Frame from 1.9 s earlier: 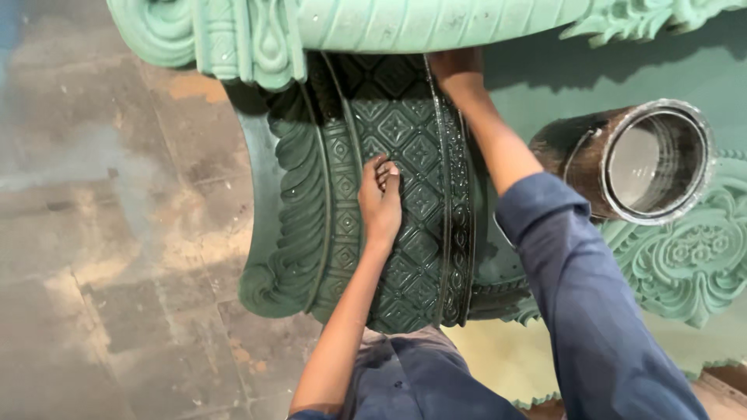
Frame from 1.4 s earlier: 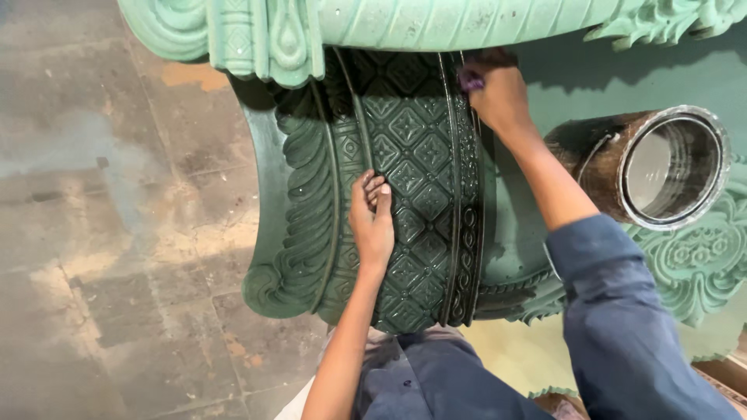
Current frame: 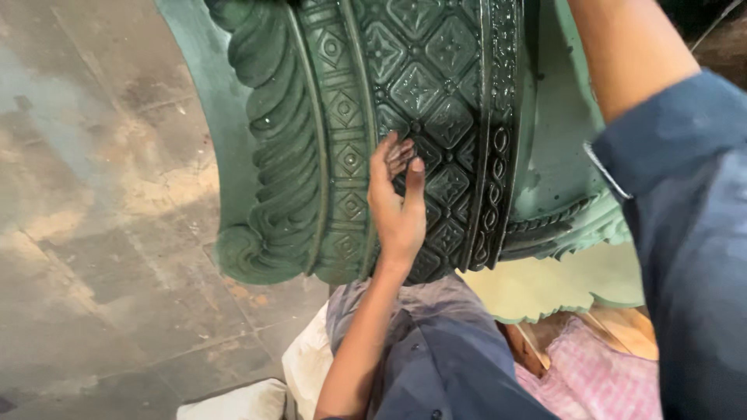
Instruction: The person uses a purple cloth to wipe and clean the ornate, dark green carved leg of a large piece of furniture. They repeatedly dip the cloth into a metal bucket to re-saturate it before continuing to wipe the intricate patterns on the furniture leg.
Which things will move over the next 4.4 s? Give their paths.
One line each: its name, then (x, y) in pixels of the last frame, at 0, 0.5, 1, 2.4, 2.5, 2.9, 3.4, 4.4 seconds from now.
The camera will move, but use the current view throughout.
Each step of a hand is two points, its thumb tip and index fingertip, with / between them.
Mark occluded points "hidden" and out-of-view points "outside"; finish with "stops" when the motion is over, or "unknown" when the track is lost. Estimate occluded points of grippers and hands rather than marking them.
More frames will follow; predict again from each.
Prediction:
purple cloth: hidden hidden hidden hidden hidden (503, 219) (575, 200) outside
left hand: (418, 156)/(394, 130) (413, 171)/(390, 144) (411, 174)/(388, 144) (421, 183)/(395, 156) (423, 184)/(398, 154) (457, 177)/(436, 143) (472, 194)/(456, 159) outside

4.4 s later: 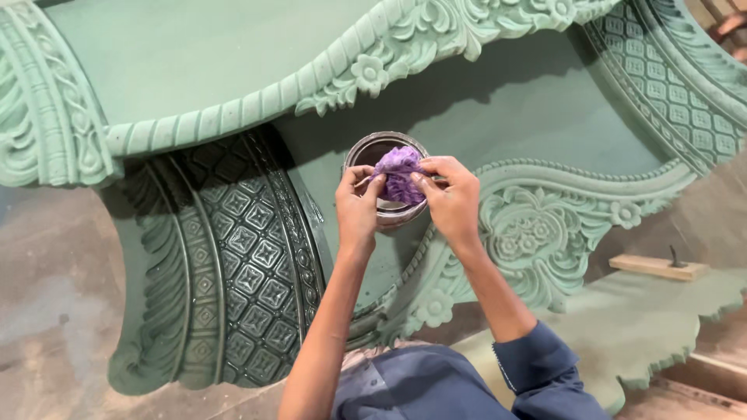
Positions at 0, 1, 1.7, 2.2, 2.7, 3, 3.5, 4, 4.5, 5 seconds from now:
purple cloth: (399, 173) (422, 195) (409, 199) (439, 189) (441, 191) (425, 192) (430, 196) (432, 195) (432, 186) (399, 177)
left hand: (381, 174)/(377, 170) (400, 200)/(401, 197) (389, 183)/(384, 183) (421, 200)/(413, 188) (412, 186)/(419, 189) (392, 197)/(403, 196) (409, 195)/(409, 184) (410, 195)/(406, 183) (407, 201)/(407, 192) (349, 217)/(353, 208)
right hand: (419, 172)/(422, 164) (446, 191)/(448, 169) (448, 191)/(440, 188) (448, 178)/(447, 173) (451, 191)/(444, 168) (443, 185)/(430, 180) (441, 186)/(441, 178) (447, 181)/(436, 177) (426, 188)/(439, 161) (396, 180)/(392, 160)

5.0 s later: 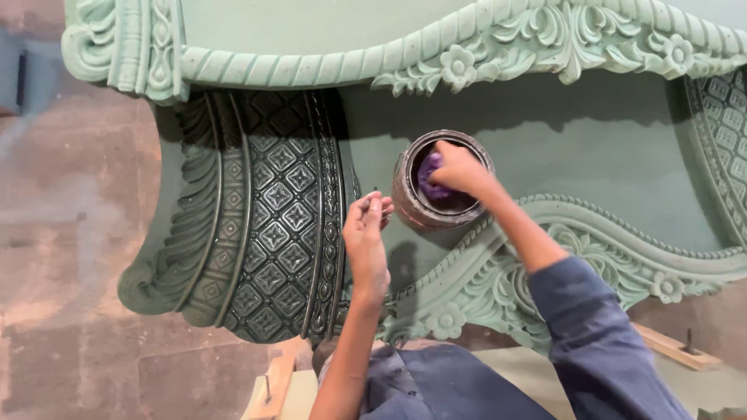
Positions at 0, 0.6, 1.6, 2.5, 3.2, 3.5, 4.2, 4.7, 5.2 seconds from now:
purple cloth: (433, 176) (446, 178) (454, 191) (467, 178) (484, 141) (470, 159) (473, 166) (466, 148) (499, 122)
left hand: (375, 201)/(381, 193) (421, 152)/(423, 150) (435, 180)/(435, 175) (450, 181)/(447, 169) (425, 153)/(424, 154) (432, 158)/(430, 160) (457, 165)/(450, 157) (421, 150)/(426, 153) (395, 143)/(407, 154)
right hand: (429, 178)/(431, 157) (446, 179)/(435, 163) (454, 190)/(453, 174) (469, 182)/(479, 162) (495, 146)/(480, 125) (472, 160)/(469, 136) (478, 171)/(482, 149) (465, 151)/(468, 132) (493, 125)/(504, 110)

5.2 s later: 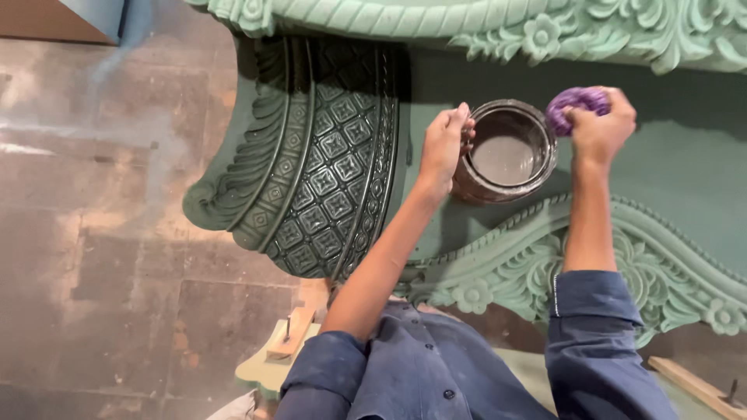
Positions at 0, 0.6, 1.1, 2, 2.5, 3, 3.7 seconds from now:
purple cloth: (577, 107) (566, 227) (555, 248) (401, 262) (395, 269) (522, 238) hidden
metal bucket: (503, 152) (521, 141) (564, 116) (512, 131) stops
left hand: (462, 108)/(471, 123) (536, 175)/(521, 159) (565, 179)/(542, 159) (364, 208)/(351, 190) (353, 326)/(341, 319) (388, 307)/(378, 300) (390, 304)/(382, 297)
right hand: (569, 109)/(586, 95) (582, 233)/(570, 214) (570, 253)/(559, 236) (424, 266)/(404, 259) (413, 278)/(393, 263) (540, 240)/(516, 238) (464, 285)/(449, 276)

